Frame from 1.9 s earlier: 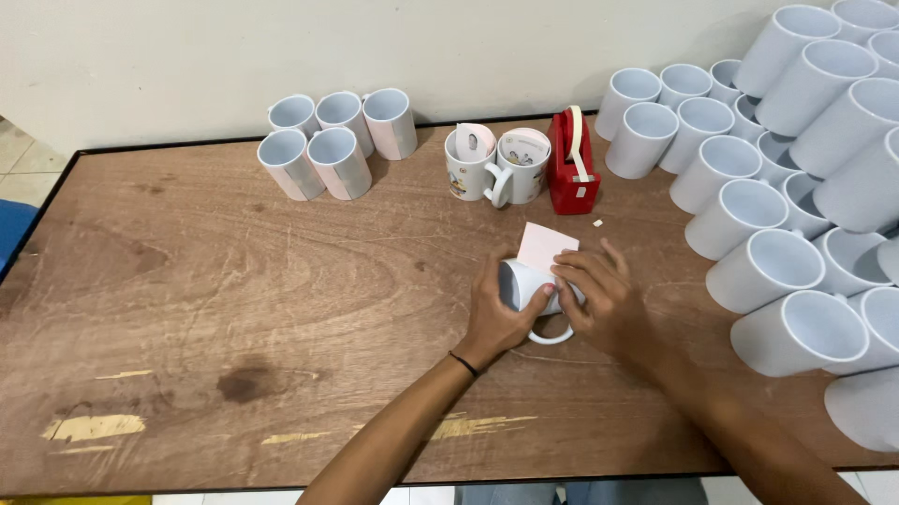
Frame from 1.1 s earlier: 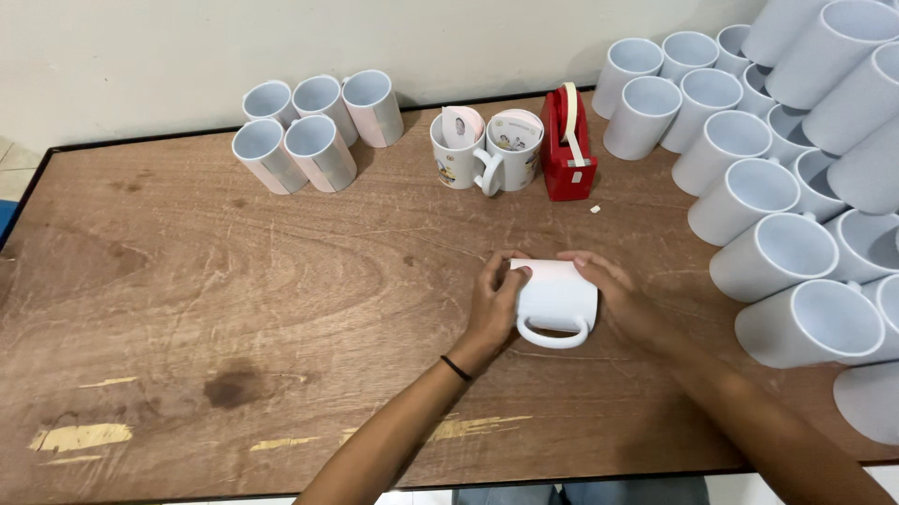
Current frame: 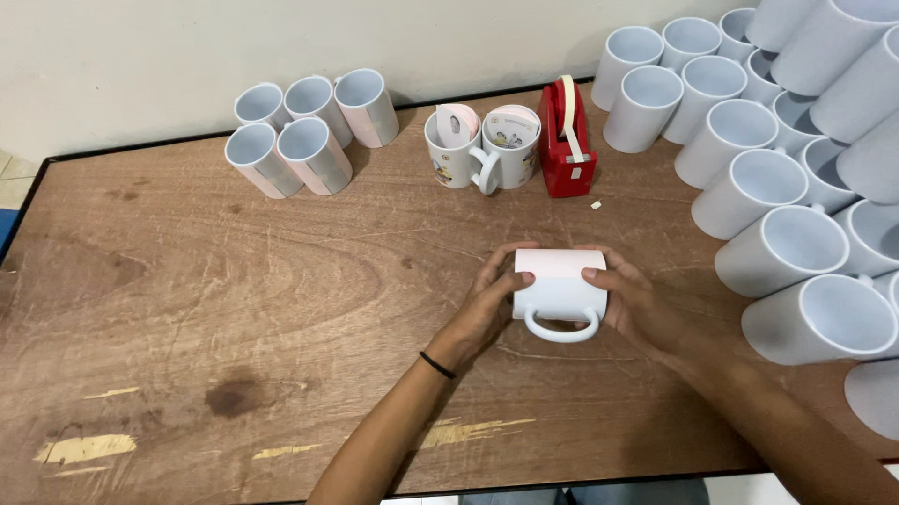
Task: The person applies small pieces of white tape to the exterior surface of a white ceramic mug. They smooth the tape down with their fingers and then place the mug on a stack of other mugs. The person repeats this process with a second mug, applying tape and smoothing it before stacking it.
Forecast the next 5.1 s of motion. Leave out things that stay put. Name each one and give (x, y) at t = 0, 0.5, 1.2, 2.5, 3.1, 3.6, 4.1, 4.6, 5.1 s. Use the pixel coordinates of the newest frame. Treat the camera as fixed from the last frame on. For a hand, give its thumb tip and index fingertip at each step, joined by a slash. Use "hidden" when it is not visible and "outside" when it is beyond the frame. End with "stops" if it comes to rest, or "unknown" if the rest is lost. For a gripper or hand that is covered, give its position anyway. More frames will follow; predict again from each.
pale pink transfer paper: (559, 262) (558, 268) (558, 274) (561, 263) (555, 264) (557, 272) (559, 287) stops
small piece of white tape: hidden hidden hidden hidden hidden hidden hidden (578, 158) (592, 174)
left hand: (534, 274)/(536, 244) (531, 291)/(532, 239) (528, 295)/(533, 240) (535, 279)/(538, 236) (534, 280)/(529, 241) (540, 292)/(531, 246) (537, 309)/(535, 251) stops
right hand: (582, 270)/(569, 254) (588, 293)/(582, 243) (583, 305)/(582, 247) (584, 289)/(577, 242) (580, 282)/(568, 241) (615, 188)/(619, 169) (571, 140)/(577, 140) (579, 167)/(606, 159) (589, 180)/(603, 157)

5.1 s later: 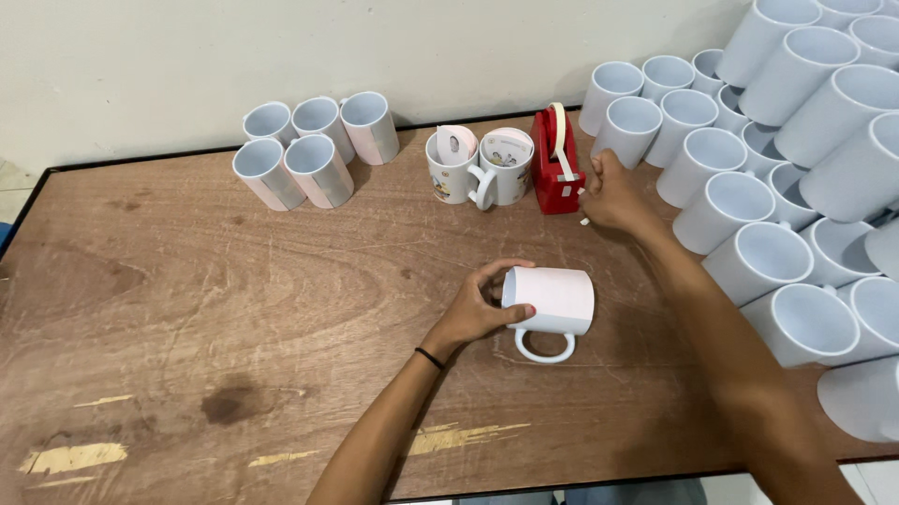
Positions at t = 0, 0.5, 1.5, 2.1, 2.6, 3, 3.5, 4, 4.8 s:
white ceramic mug: (549, 302) (552, 288) (549, 282) (547, 278) (559, 285) (568, 292) stops
pale pink transfer paper: (553, 292) (558, 280) (557, 275) (555, 271) (561, 276) (570, 285) stops
small piece of white tape: (582, 192) (587, 278) (563, 304) (560, 303) (563, 303) (566, 306) (569, 309) stops
left hand: (531, 312)/(531, 264) (547, 307)/(532, 256) (551, 306)/(529, 257) (544, 296)/(521, 251) (545, 300)/(526, 252) (559, 317)/(540, 266) stops
right hand: (579, 198)/(592, 176) (593, 270)/(616, 264) (562, 297)/(598, 324) (567, 299)/(608, 312) (563, 302)/(606, 241) (564, 296)/(597, 248) (577, 306)/(593, 253) (566, 322)/(590, 250) (576, 310)/(591, 255)

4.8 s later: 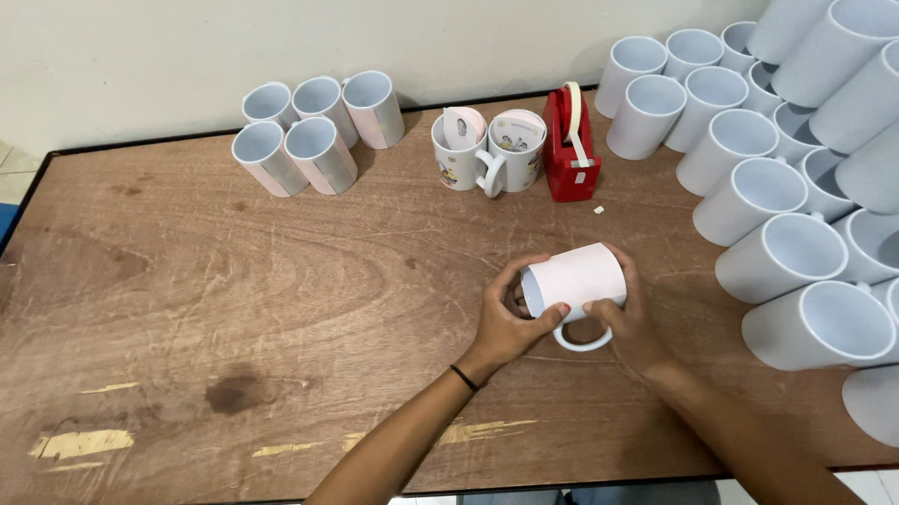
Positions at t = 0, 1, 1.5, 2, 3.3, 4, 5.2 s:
white ceramic mug: (573, 285) (575, 300) (565, 296) (556, 302) (550, 297) (545, 299) (531, 355)
pale pink transfer paper: (577, 279) (575, 302) (565, 300) (556, 308) (551, 304) (544, 304) (531, 356)
small piece of white tape: hidden hidden hidden hidden (586, 161) hidden (559, 327)
left hand: (567, 309)/(546, 256) (549, 289)/(552, 271) (535, 267)/(540, 260) (526, 279)/(531, 267) (521, 273)/(524, 255) (517, 271)/(524, 265) (540, 303)/(537, 317)
right hand: (586, 306)/(603, 247) (606, 262)/(586, 280) (609, 271)/(598, 275) (617, 251)/(580, 264) (586, 166)/(613, 156) (599, 190)/(613, 164) (545, 331)/(555, 300)

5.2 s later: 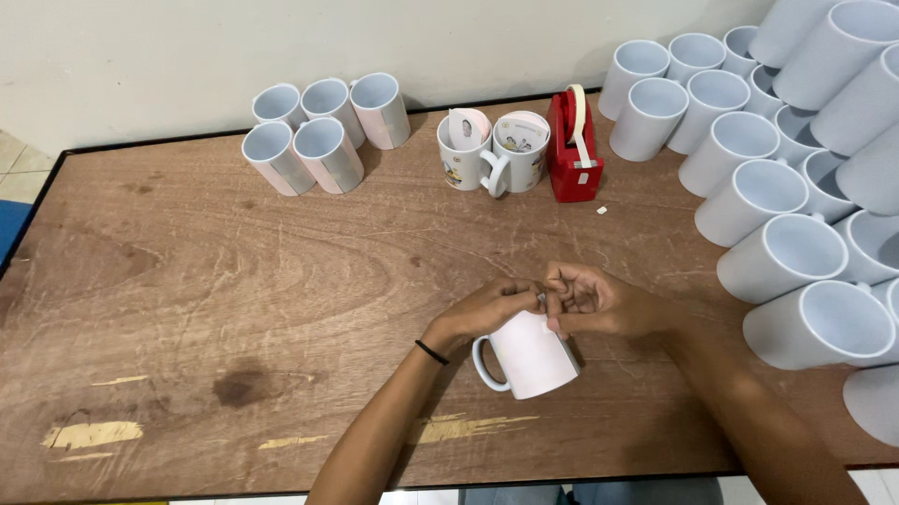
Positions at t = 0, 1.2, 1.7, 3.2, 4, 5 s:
right hand: (546, 328)/(556, 298) (542, 331)/(557, 308) (542, 331)/(560, 314) (549, 322)/(538, 310) stops

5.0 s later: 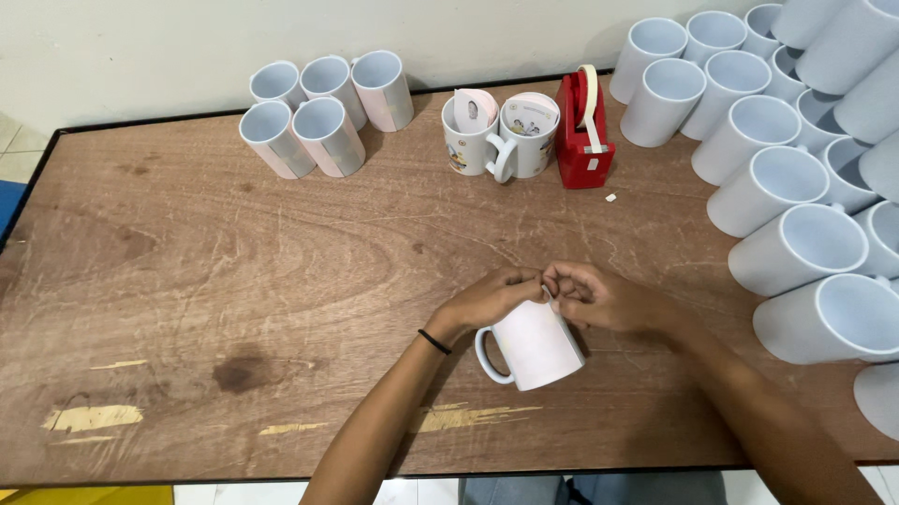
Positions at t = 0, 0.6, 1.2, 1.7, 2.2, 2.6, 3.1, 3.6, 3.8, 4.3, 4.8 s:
white ceramic mug: (537, 344) (539, 282) (524, 242) (383, 156) (360, 129) (364, 129) (363, 127) (361, 128) (381, 127) stops
pale pink transfer paper: (537, 345) (543, 280) (507, 259) (385, 181) (360, 147) (361, 148) (360, 147) (359, 147) (379, 147) stops
left hand: (551, 292)/(546, 306) (482, 211)/(490, 215) (408, 215)/(419, 225) (369, 219)/(387, 232) (375, 217)/(389, 232) (375, 217)/(391, 233) (374, 213)/(390, 230) (375, 214)/(390, 232) (377, 213)/(392, 231) (533, 220)/(528, 237) (567, 203)/(572, 214)
right hand: (552, 309)/(549, 300) (555, 284)/(537, 263) (510, 283)/(550, 198) (370, 188)/(411, 127) (357, 163)/(389, 104) (360, 165)/(401, 102) (358, 161)/(391, 105) (353, 160)/(391, 108) (354, 172)/(407, 104) (556, 212)/(548, 198) (676, 133)/(698, 91)

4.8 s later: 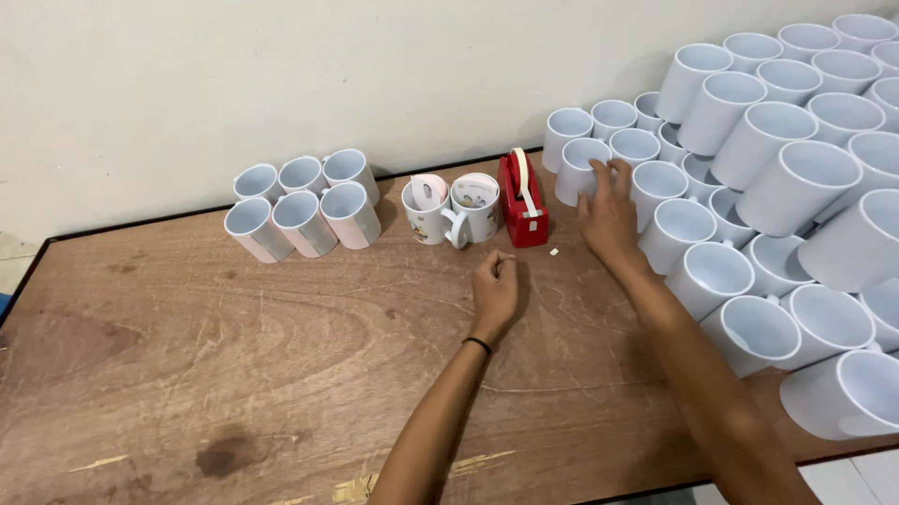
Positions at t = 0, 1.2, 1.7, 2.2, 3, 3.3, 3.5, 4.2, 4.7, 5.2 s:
white ceramic mug: (582, 170) (512, 241) (504, 230) (507, 259) (526, 279) (528, 278) (529, 277) (530, 274) (517, 288) (519, 302)
pale pink transfer paper: (428, 191) (428, 191) (428, 191) (428, 191) (428, 191) (420, 194) (419, 193) (544, 252) (524, 294) (524, 311)
left hand: (509, 260)/(514, 269) (477, 196)/(515, 231) (468, 218)/(487, 216) (510, 230)/(481, 234) (490, 254)/(495, 269) (493, 259)/(496, 270) (493, 260)/(496, 271) (483, 259)/(504, 266) (504, 279)/(504, 278) (492, 298)/(502, 283)
right hand: (583, 196)/(592, 164) (511, 255)/(498, 249) (496, 269)/(486, 182) (515, 297)/(506, 227) (483, 207)/(486, 190) (424, 198)/(433, 194) (427, 190)/(436, 201) (525, 280)/(526, 275) (524, 313)/(518, 298) (538, 325)/(531, 297)

